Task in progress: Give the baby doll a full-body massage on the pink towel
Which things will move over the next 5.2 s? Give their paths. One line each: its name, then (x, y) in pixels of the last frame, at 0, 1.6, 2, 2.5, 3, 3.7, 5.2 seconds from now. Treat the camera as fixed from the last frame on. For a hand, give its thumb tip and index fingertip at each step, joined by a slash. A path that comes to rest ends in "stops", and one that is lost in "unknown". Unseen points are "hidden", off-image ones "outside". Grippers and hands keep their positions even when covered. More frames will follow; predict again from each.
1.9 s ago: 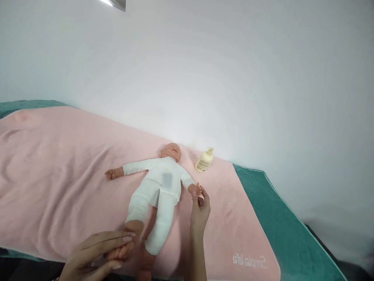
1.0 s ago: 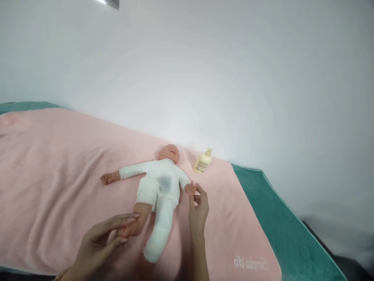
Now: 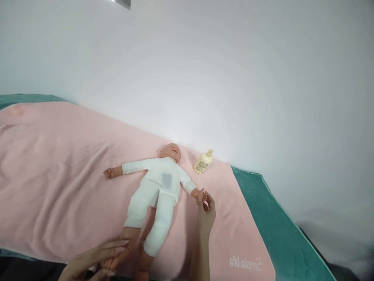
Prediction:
left hand: (114, 262)/(121, 245) (112, 275)/(122, 257) (131, 216)/(136, 203) (140, 212)/(144, 201) (146, 200)/(148, 191) (129, 246)/(142, 234) (113, 169)/(108, 168)
right hand: (202, 192)/(204, 191) (206, 194)/(208, 192) (187, 183)/(187, 174) (198, 202)/(204, 196) (185, 185)/(186, 174) (206, 196)/(212, 192) (144, 280)/(149, 269)

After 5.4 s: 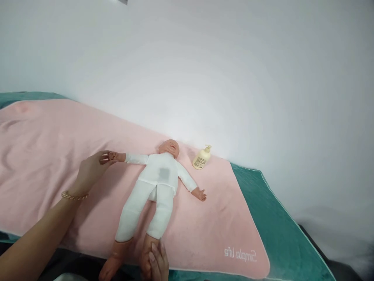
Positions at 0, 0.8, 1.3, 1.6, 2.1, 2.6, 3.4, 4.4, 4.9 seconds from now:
left hand: (117, 159)/(113, 154) (153, 163)/(153, 159) (115, 151)/(120, 153) (116, 152)/(118, 156) (144, 159)/(144, 153) (153, 170)/(158, 167) (119, 154)/(122, 154) (152, 173)/(157, 169) (121, 153)/(123, 151)
right hand: (147, 264)/(150, 253) (177, 190)/(177, 177) (159, 253)/(160, 240) (151, 269)/(154, 257) (169, 216)/(166, 202) (174, 200)/(176, 185) (147, 265)/(147, 251) (170, 201)/(170, 188) (152, 260)/(151, 247)

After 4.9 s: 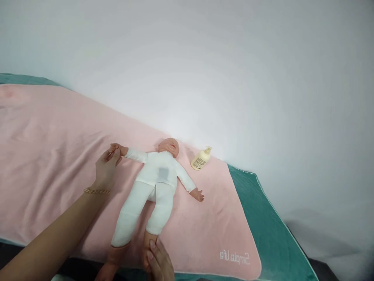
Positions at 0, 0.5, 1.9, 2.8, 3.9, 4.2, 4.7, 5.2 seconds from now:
left hand: (119, 150)/(120, 148) (123, 152)/(122, 148) (115, 152)/(114, 150) (150, 177)/(156, 171) (119, 150)/(119, 145) (143, 164)/(142, 157) (149, 173)/(151, 167) (115, 152)/(115, 152)
right hand: (148, 265)/(148, 252) (151, 260)/(152, 246) (144, 274)/(142, 259) (172, 206)/(174, 192) (154, 262)/(153, 248) (171, 222)/(169, 209) (176, 210)/(178, 196) (144, 268)/(145, 257)

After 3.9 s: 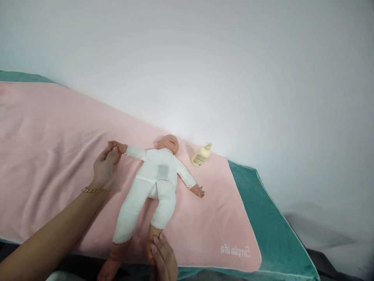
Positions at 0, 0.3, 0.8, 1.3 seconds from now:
left hand: (117, 148)/(117, 143) (142, 161)/(141, 154) (148, 170)/(151, 164) (113, 151)/(114, 150)
right hand: (155, 258)/(154, 245) (172, 220)/(169, 206) (177, 207)/(178, 193) (146, 264)/(147, 254)

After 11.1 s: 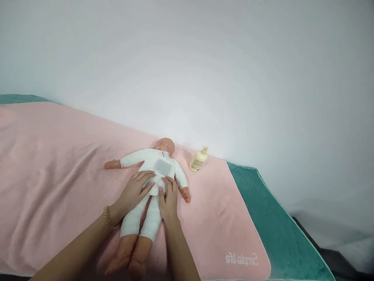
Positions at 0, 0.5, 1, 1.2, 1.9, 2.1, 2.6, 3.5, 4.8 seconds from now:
left hand: (154, 182)/(156, 176) (159, 179)/(157, 178) (163, 160)/(162, 165) (161, 163)/(160, 168) (161, 163)/(162, 164) (161, 163)/(162, 163) (157, 164)/(160, 162) (152, 182)/(152, 189) (151, 182)/(155, 176)
right hand: (161, 186)/(161, 178) (163, 181)/(160, 178) (168, 161)/(162, 165) (165, 163)/(160, 168) (165, 164)/(161, 162) (165, 163)/(162, 159) (170, 165)/(167, 162) (162, 186)/(154, 188) (163, 183)/(161, 176)

